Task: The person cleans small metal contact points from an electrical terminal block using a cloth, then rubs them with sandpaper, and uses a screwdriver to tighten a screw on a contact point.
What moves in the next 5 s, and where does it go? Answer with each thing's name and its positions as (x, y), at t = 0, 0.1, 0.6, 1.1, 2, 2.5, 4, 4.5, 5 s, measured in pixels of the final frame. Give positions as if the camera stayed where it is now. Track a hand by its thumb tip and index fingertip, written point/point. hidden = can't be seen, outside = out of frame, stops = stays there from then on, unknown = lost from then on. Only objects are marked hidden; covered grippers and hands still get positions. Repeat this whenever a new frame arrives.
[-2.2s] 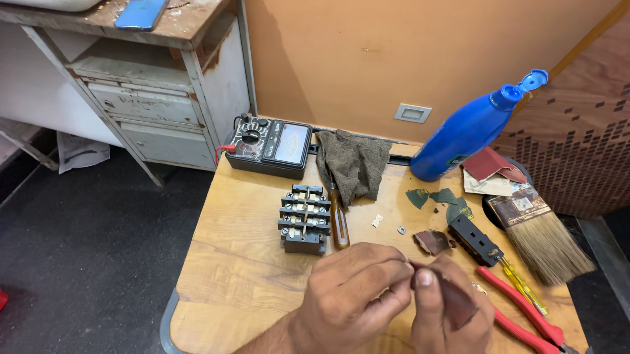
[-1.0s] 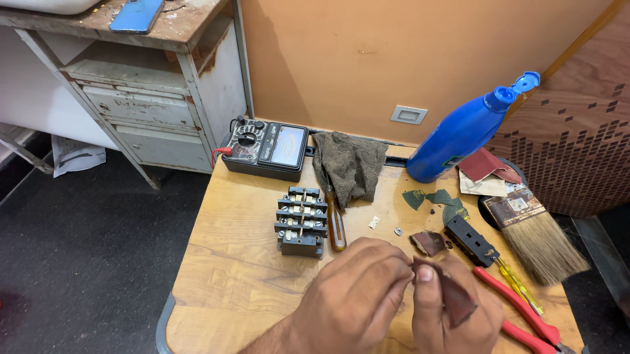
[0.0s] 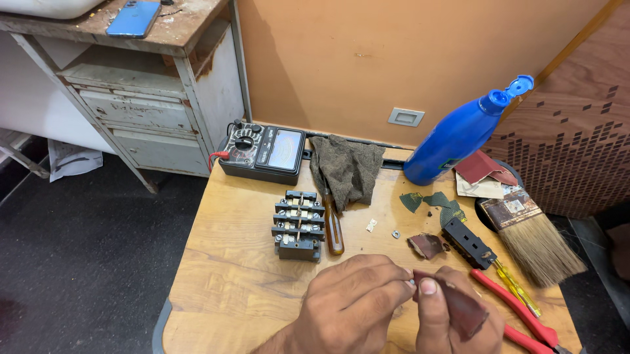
folded maroon sandpaper strip: (460, 306) (461, 307) (463, 307) (462, 300) (453, 268) (446, 268) (459, 272) (455, 279) (452, 279)
small metal screw: (411, 283) (414, 284) (416, 279) (417, 275) (422, 259) (415, 250) (421, 254) hidden hidden
left hand: (399, 290)/(403, 284) (403, 291)/(407, 286) (399, 285)/(406, 281) (400, 281)/(409, 278) (408, 262)/(414, 260) (404, 249)/(406, 248) (412, 263)/(412, 254) (393, 266)/(404, 257) (390, 265)/(402, 257)
right hand: (427, 281)/(423, 278) (429, 282)/(422, 278) (430, 282)/(421, 284) (431, 275)/(422, 273) (428, 254)/(419, 251) (421, 261)/(409, 271) (434, 267)/(426, 267) (427, 263)/(423, 265) (426, 260)/(420, 264)

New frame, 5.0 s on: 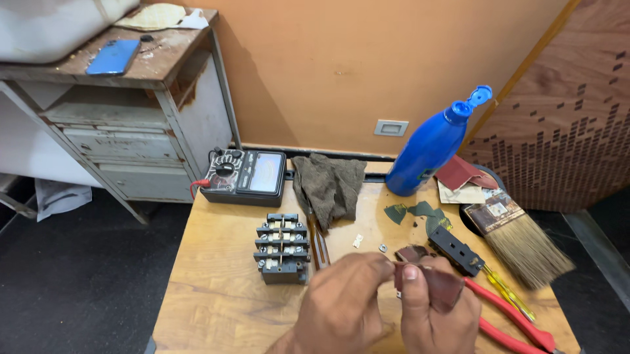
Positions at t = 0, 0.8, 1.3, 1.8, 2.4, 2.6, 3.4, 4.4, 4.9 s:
folded maroon sandpaper strip: (437, 285) (436, 289) (455, 291) (444, 288) (438, 294) (438, 295) (467, 284) (441, 283) (444, 300)
left hand: (373, 276)/(383, 268) (379, 272)/(391, 263) (382, 283)/(391, 272) (378, 296)/(396, 274) (380, 292)/(396, 272) (379, 286)/(393, 269) (392, 277)/(389, 270) (383, 282)/(395, 273) (403, 287)/(393, 276)
right hand: (410, 268)/(406, 272) (415, 267)/(409, 275) (425, 273)/(419, 280) (421, 267)/(416, 275) (420, 268)/(416, 272) (419, 271)/(413, 274) (444, 269)/(438, 279) (421, 258)/(419, 262) (426, 268)/(425, 270)

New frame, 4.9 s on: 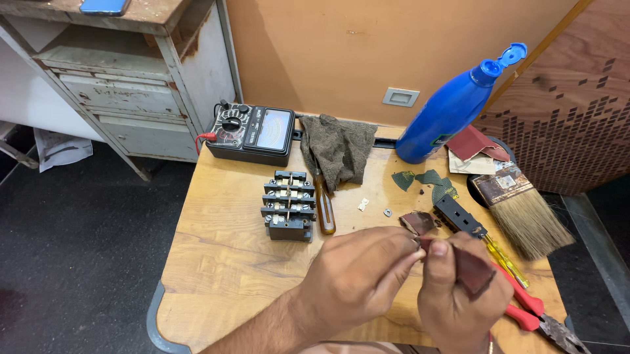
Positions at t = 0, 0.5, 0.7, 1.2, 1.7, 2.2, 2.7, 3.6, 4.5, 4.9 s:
folded maroon sandpaper strip: (468, 267) (380, 219) (376, 222) (376, 222) (376, 222) (376, 222) (376, 222) (376, 222) (390, 232) (388, 222)
small metal screw: (418, 246) (351, 204) (342, 198) (332, 146) (329, 150) (344, 151) (342, 142) hidden hidden hidden
grey-brown cloth: (337, 148) (337, 148) (337, 148) (339, 138) (340, 138) (349, 155) (353, 144) (365, 150) stops
small square metal contact washer: (387, 213) hidden hidden hidden hidden hidden hidden (389, 214) (418, 241) (412, 245)
left hand: (417, 256)/(409, 245) (344, 213)/(344, 205) (332, 203)/(334, 198) (323, 143)/(323, 146) (329, 149)/(331, 154) (342, 150)/(340, 157) (335, 139)/(336, 141) (347, 264)/(352, 252) (370, 241)/(380, 237) (356, 249)/(377, 229)
right hand: (439, 241)/(436, 243) (371, 231)/(385, 238) (384, 171)/(396, 170) (366, 137)/(382, 152) (341, 166)/(332, 136) (353, 151)/(347, 149) (368, 124)/(360, 111) (394, 222)/(393, 210) (425, 247)/(425, 240) (402, 279)/(403, 269)

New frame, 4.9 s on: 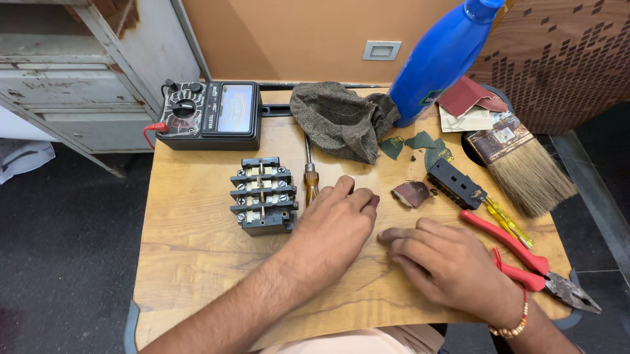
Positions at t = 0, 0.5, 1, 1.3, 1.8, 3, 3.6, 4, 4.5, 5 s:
folded maroon sandpaper strip: (374, 205) (370, 223) (370, 223) (368, 228) (367, 226) (368, 231) (363, 238) stops
small square metal contact washer: (404, 224) (396, 233) (375, 227) hidden hidden hidden hidden hidden hidden hidden
left hand: (344, 234)/(364, 209) (368, 246)/(364, 212) (369, 247)/(365, 209) (368, 249)/(364, 203) (363, 252)/(365, 216) (362, 254)/(355, 215) (361, 259)/(360, 219) (361, 262)/(362, 213) (358, 260)/(356, 222) (360, 260)/(360, 225)
right hand: (396, 261)/(397, 251) (407, 242)/(407, 231) (409, 250)/(383, 226) (394, 235)/(382, 210) (403, 252)/(377, 233) (398, 235)/(375, 233) (402, 235)/(375, 213) (399, 252)/(368, 243) (402, 253)/(371, 241) (394, 239)/(372, 237)

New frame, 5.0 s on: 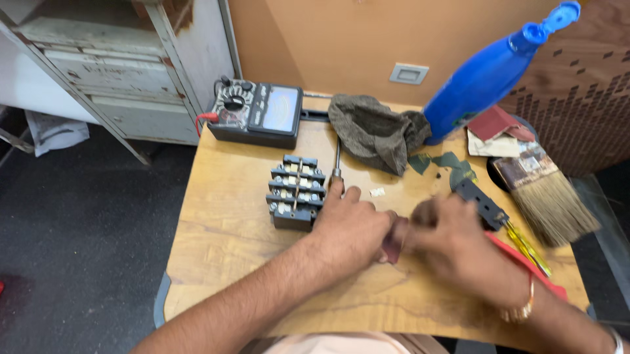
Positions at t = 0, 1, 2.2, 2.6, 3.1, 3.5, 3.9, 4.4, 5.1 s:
right hand: (415, 246)/(395, 242) (420, 258)/(394, 245) (427, 241)/(401, 226) (420, 261)/(395, 246) (420, 260)/(395, 251) (415, 251)/(399, 237) (419, 255)/(401, 253) (418, 260)/(394, 244) (401, 268)/(397, 241)

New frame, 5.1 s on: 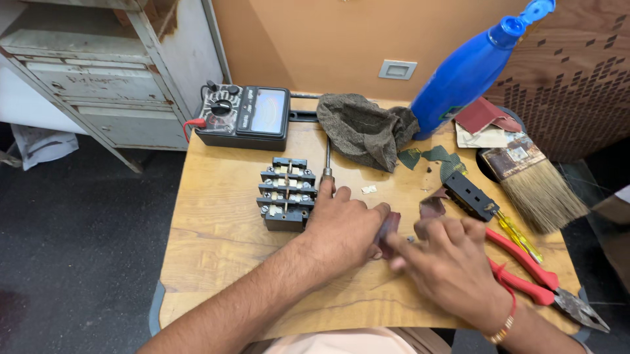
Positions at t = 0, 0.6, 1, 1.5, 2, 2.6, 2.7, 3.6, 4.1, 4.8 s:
small square metal contact washer: hidden hidden hidden hidden hidden hidden hidden hidden (385, 240) (406, 234)
right hand: (394, 264)/(389, 237) (393, 264)/(388, 238) (397, 247)/(394, 219) (378, 303)/(386, 240) (385, 276)/(394, 226) (384, 294)/(391, 243) (391, 259)/(394, 221) (384, 252)/(386, 215) (409, 252)/(407, 226) (416, 242)/(411, 235)

